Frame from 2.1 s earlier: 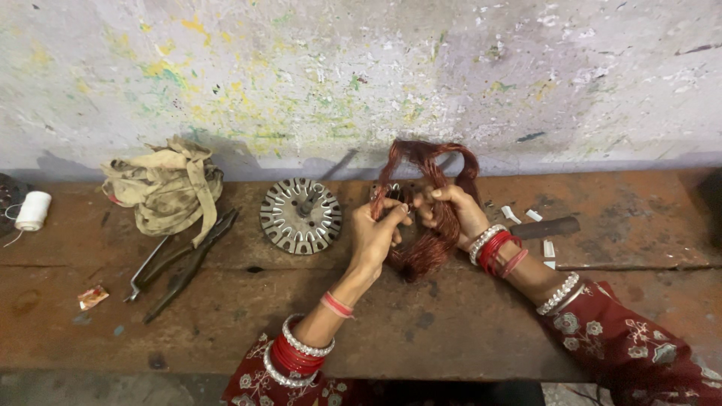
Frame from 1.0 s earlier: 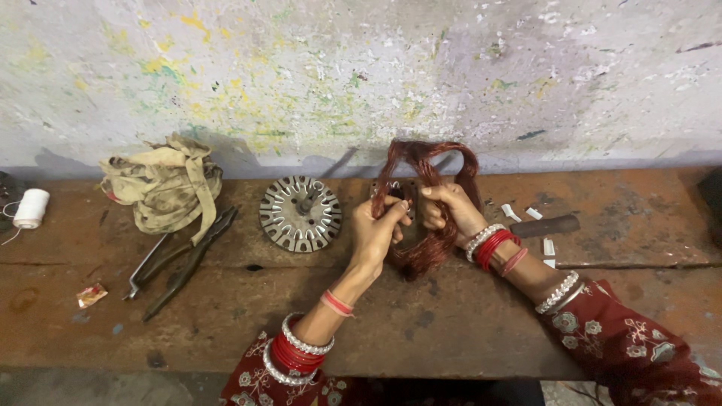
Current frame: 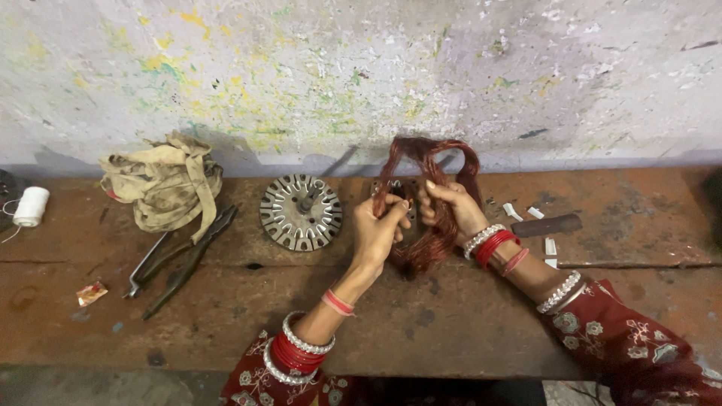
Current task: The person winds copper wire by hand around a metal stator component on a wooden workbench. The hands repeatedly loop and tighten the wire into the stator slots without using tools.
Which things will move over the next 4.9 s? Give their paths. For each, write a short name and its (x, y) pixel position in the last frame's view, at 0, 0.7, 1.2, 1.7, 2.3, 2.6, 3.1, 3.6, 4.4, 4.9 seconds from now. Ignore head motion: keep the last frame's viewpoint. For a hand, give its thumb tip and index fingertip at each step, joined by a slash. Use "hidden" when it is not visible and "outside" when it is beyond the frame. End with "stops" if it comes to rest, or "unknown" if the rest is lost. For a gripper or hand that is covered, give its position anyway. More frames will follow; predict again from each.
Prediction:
left hand: (405, 204)/(406, 206) (412, 209)/(413, 211) (387, 192)/(393, 194) (388, 199)/(391, 195) (405, 206)/(405, 207) (403, 206)/(403, 207) (394, 199)/(400, 204) (398, 203)/(402, 202) (400, 206)/(401, 200) (407, 206)/(409, 206)

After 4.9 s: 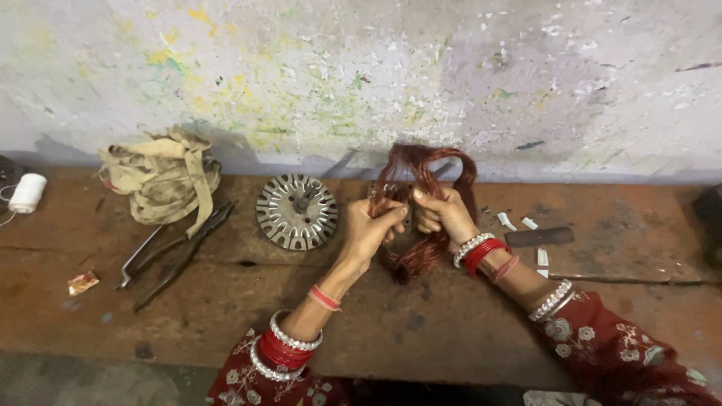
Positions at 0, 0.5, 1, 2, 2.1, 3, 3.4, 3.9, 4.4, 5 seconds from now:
right hand: (417, 192)/(423, 206) (420, 190)/(426, 205) (417, 189)/(407, 198) (415, 195)/(422, 207) (415, 196)/(420, 207) (418, 190)/(414, 203) (420, 187)/(412, 203) (413, 207)/(412, 204) (412, 200)/(404, 199) (419, 191)/(424, 201)

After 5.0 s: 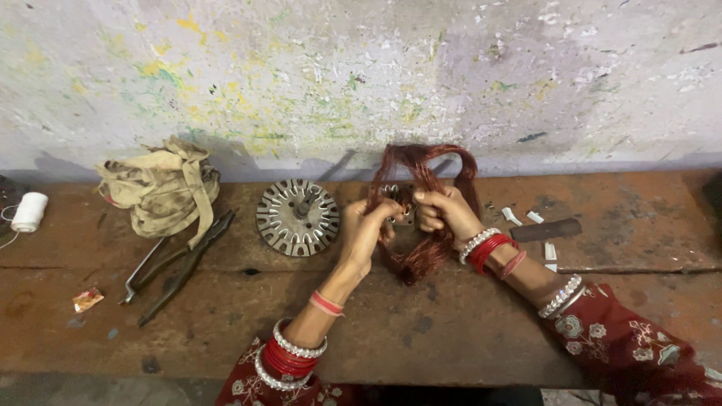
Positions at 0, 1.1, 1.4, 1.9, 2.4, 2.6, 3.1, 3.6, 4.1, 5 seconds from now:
left hand: (392, 206)/(399, 209) (400, 209)/(403, 209) (396, 206)/(399, 208) (395, 208)/(395, 212) (398, 213)/(400, 210) (405, 216)/(405, 212) (400, 207)/(404, 209) (404, 210)/(406, 211) (405, 212)/(407, 212) (396, 214)/(399, 206)
right hand: (418, 192)/(424, 201) (417, 194)/(425, 206) (419, 192)/(427, 203) (418, 193)/(422, 200) (417, 199)/(410, 199) (417, 197)/(408, 197) (415, 197)/(411, 201) (416, 199)/(408, 204) (416, 199)/(408, 203) (419, 193)/(428, 204)

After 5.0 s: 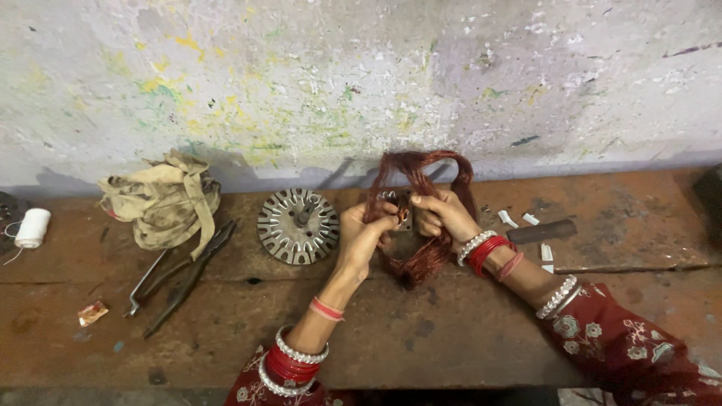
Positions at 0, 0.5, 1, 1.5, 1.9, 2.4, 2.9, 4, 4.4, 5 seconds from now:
right hand: (415, 197)/(424, 208) (413, 195)/(429, 213) (415, 210)/(407, 209) (412, 216)/(405, 212) (418, 200)/(415, 209) (417, 200)/(416, 209) (417, 203)/(408, 206) (414, 203)/(410, 210) (417, 198)/(413, 206) (427, 190)/(427, 208)

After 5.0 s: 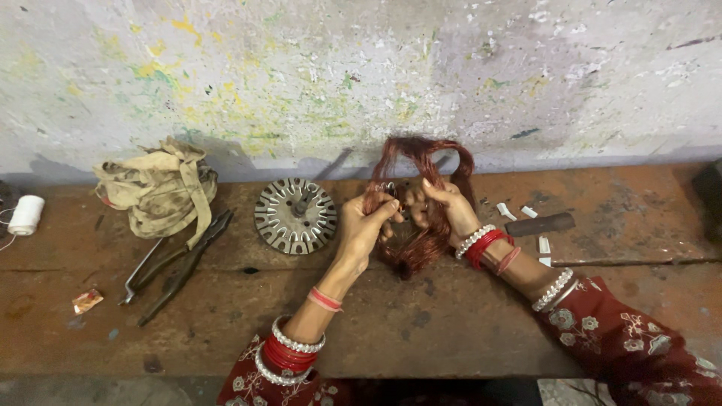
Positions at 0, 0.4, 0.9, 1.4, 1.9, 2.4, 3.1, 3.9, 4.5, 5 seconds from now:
right hand: (427, 181)/(426, 199) (421, 182)/(420, 201) (407, 198)/(405, 203) (413, 192)/(406, 201) (411, 194)/(407, 200) (424, 186)/(421, 198) (408, 197)/(403, 202) (412, 193)/(422, 206) (423, 184)/(418, 198) (415, 188)/(411, 201)

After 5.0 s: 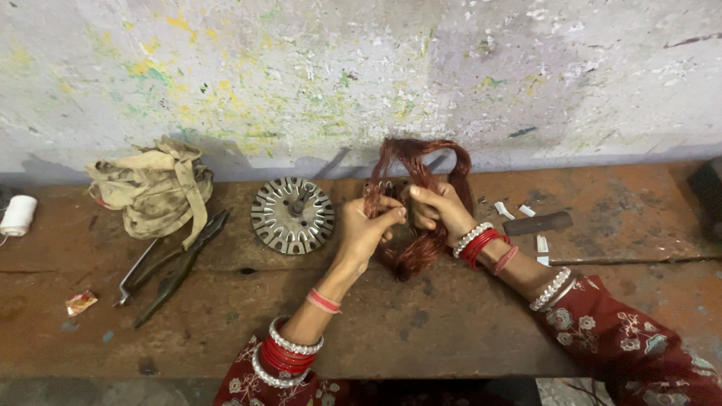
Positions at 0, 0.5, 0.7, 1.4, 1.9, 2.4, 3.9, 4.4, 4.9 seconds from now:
left hand: (401, 212)/(401, 209) (399, 210)/(400, 208) (397, 211)/(397, 207) (401, 212)/(400, 209) (401, 212)/(400, 209) (403, 213)/(401, 206) (404, 216)/(395, 195) stops
right hand: (414, 187)/(410, 201) (411, 190)/(416, 201) (419, 189)/(413, 198) (413, 189)/(406, 200) (415, 192)/(415, 200) (416, 189)/(413, 202) (407, 198)/(400, 201) (406, 204)/(401, 206) (408, 197)/(405, 201)

